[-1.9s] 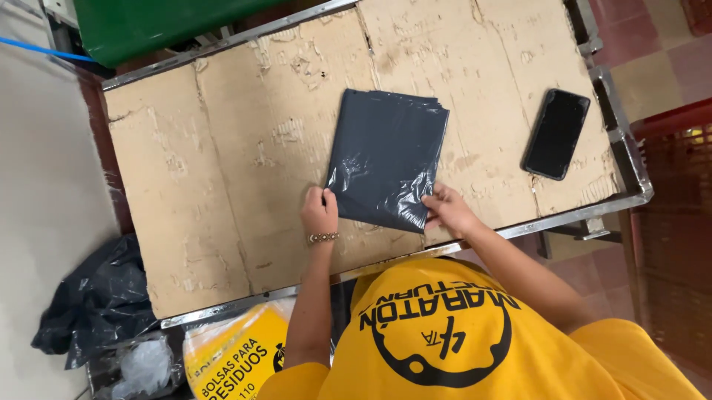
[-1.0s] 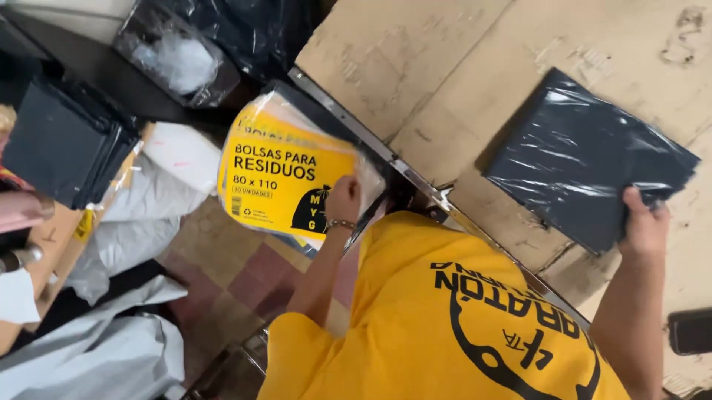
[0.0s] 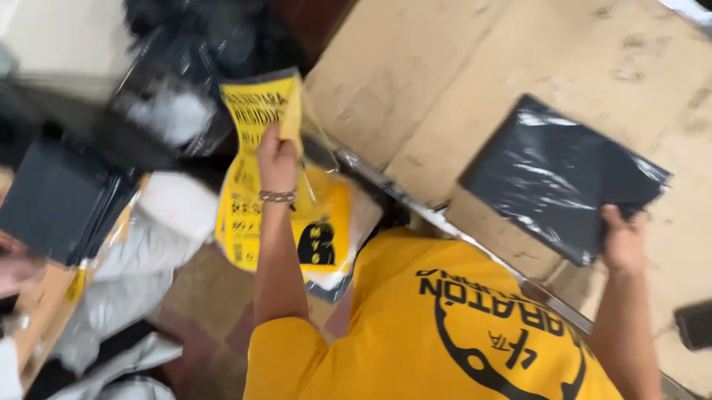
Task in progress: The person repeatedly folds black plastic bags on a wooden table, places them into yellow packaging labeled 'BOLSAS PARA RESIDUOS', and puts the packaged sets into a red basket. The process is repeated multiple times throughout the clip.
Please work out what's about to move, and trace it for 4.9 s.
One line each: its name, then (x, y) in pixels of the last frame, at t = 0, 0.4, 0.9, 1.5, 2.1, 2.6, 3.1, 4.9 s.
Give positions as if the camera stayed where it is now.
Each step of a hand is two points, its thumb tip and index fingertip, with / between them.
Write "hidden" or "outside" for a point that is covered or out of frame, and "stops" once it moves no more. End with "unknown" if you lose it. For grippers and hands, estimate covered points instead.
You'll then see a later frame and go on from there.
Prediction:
black plastic bag bundle: (564, 178) (574, 246) (574, 235) (523, 202) (525, 230) (578, 216) hidden hidden
yellow printed packaging sleeve: (270, 139) (486, 72) (592, 69) (579, 63) (569, 141) (631, 153) (652, 188) outside
left hand: (290, 144)/(296, 135) (512, 102)/(515, 101) (540, 136)/(547, 126) (478, 144)/(485, 127) (473, 202)/(497, 194) (519, 188)/(540, 182) (556, 262)/(563, 263) (546, 176)/(549, 177)
right hand: (608, 207)/(611, 201) (630, 271)/(628, 266) (624, 262)/(620, 258) (602, 233)/(585, 235) (590, 221)/(590, 233) (641, 229)/(628, 243) (584, 228)/(553, 222) outside

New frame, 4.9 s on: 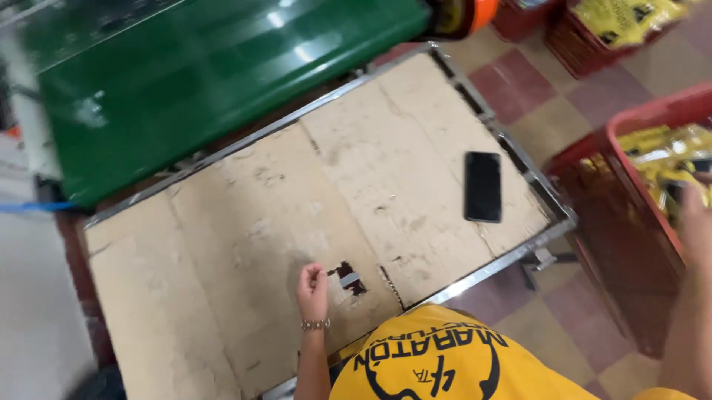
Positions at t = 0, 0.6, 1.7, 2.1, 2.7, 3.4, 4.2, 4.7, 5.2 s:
black plastic bag bundle: hidden outside outside outside outside outside (141, 77) (18, 389) (251, 258)
left hand: (321, 274)/(324, 271) (305, 273)/(307, 273) (310, 270)/(314, 272) (313, 270)/(315, 276) (311, 270)/(316, 274) (278, 164)/(277, 166) (233, 170)/(245, 174) (240, 317)/(211, 315) (153, 189)/(130, 176)
right hand: (659, 181)/(659, 172) (360, 239)/(354, 224) (368, 236)/(362, 220) (368, 236)/(362, 221) (367, 238)/(361, 223) (367, 245)/(367, 216) (365, 239)/(367, 220) (389, 214)/(393, 193) (410, 159)/(411, 158)

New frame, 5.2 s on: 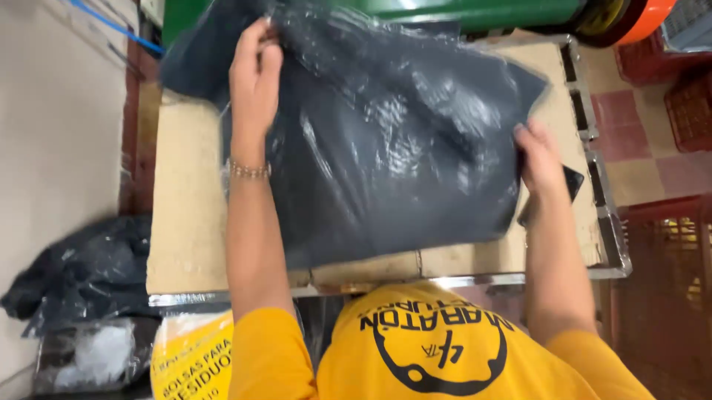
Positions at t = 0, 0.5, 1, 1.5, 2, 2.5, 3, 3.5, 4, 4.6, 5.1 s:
black plastic bag bundle: (384, 139) (366, 122) (380, 124) (408, 38) (400, 46) (404, 56) outside (474, 10) (407, 87) (404, 141) (424, 157)
left hand: (269, 59)/(254, 38) (271, 235)/(268, 246) (342, 247)/(329, 236) (365, 177)/(357, 149) (361, 108)/(359, 102) (310, 89)/(329, 93) (271, 125)/(264, 129) (300, 131)/(294, 111) (270, 204)/(273, 197) (367, 230)/(349, 198) (380, 198)/(362, 165)
right hand: (501, 144)/(500, 144) (493, 215)/(505, 201) (444, 255)/(441, 229) (399, 179)/(406, 149) (452, 75)/(486, 61) (457, 55)/(462, 43) (494, 111)/(487, 103) (458, 107)/(464, 92) (507, 192)/(508, 197) (410, 228)/(422, 188) (391, 195)/(406, 157)

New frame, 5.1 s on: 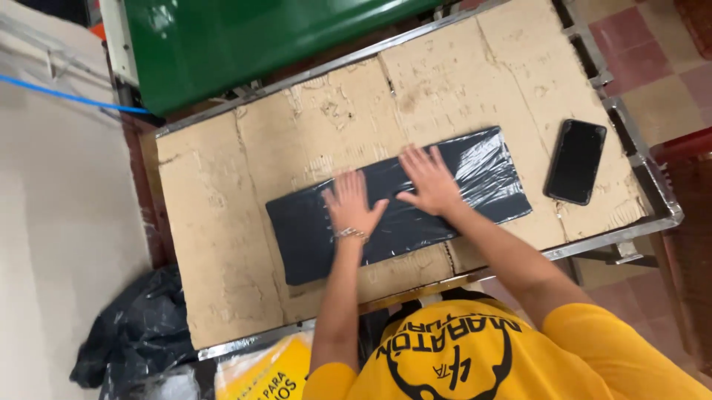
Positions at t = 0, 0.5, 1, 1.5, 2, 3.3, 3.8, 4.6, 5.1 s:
black plastic bag bundle: (398, 203) (398, 203) (419, 223) (434, 200) (433, 198) (405, 208) (413, 217) (344, 290) (369, 288)
yellow printed packaging sleeve: (267, 376) (267, 376) (267, 376) (267, 376) (267, 376) outside outside outside (178, 342)
left hand: (385, 202)/(359, 174) (344, 270)/(345, 261) (360, 199)/(377, 225) (373, 210)/(367, 217) (412, 175)/(397, 170) outside outside outside (247, 280)/(229, 274)
right hand: (395, 197)/(401, 155) (380, 270)/(370, 232) (435, 251)/(428, 249) (450, 250)/(450, 251) (480, 184)/(491, 160) (427, 188)/(427, 179) (442, 197)/(440, 186) (359, 260)/(353, 250) (388, 254)/(386, 249)

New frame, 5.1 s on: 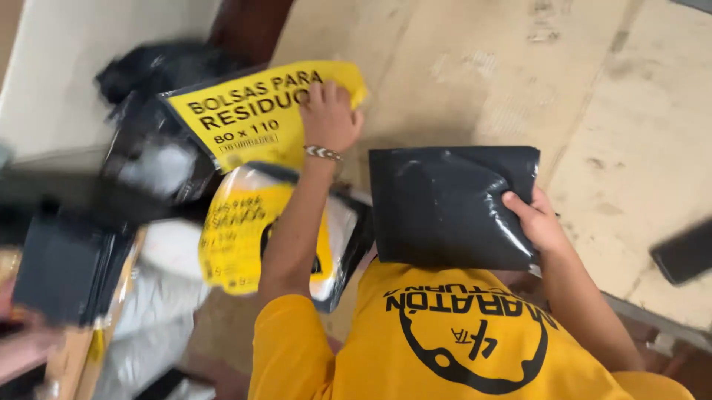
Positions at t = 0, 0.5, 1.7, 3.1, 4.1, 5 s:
black plastic bag bundle: (454, 207) (516, 202) (453, 200) outside hidden hidden
yellow printed packaging sleeve: (265, 117) (465, 30) (484, 81) outside outside outside
black smartphone: (684, 253) (684, 253) (684, 253) (684, 253) (684, 253) outside
left hand: (350, 114)/(342, 96) (463, 108)/(470, 97) (395, 169)/(413, 153) (494, 206)/(470, 203) (557, 231)/(542, 234) (484, 203)/(483, 208)
right hand: (501, 192)/(502, 186) (574, 212)/(572, 212) (517, 167)/(514, 176) outside outside (690, 230)/outside

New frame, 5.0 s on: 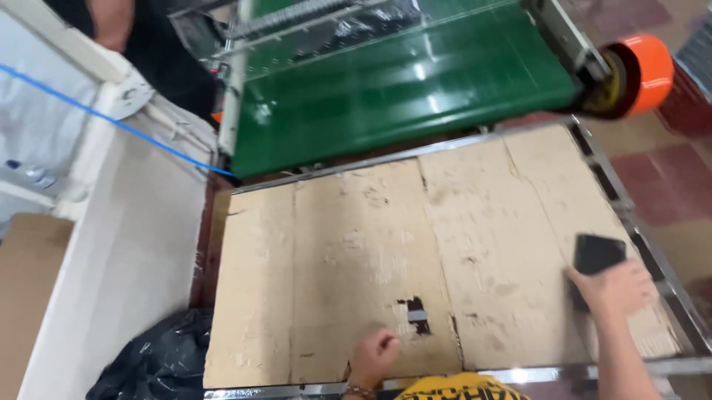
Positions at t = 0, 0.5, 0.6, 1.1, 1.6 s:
black smartphone: (597, 267) (582, 266) (583, 265) (585, 264) (591, 271)
left hand: (394, 341)/(398, 346) (547, 311)/(540, 271) (563, 313)/(555, 272) (567, 310)/(560, 272) (400, 182)/(406, 181)
right hand: (563, 271)/(634, 268) (588, 270)/(612, 253) (603, 277)/(612, 255) (607, 279)/(612, 254) (615, 306)/(623, 284)

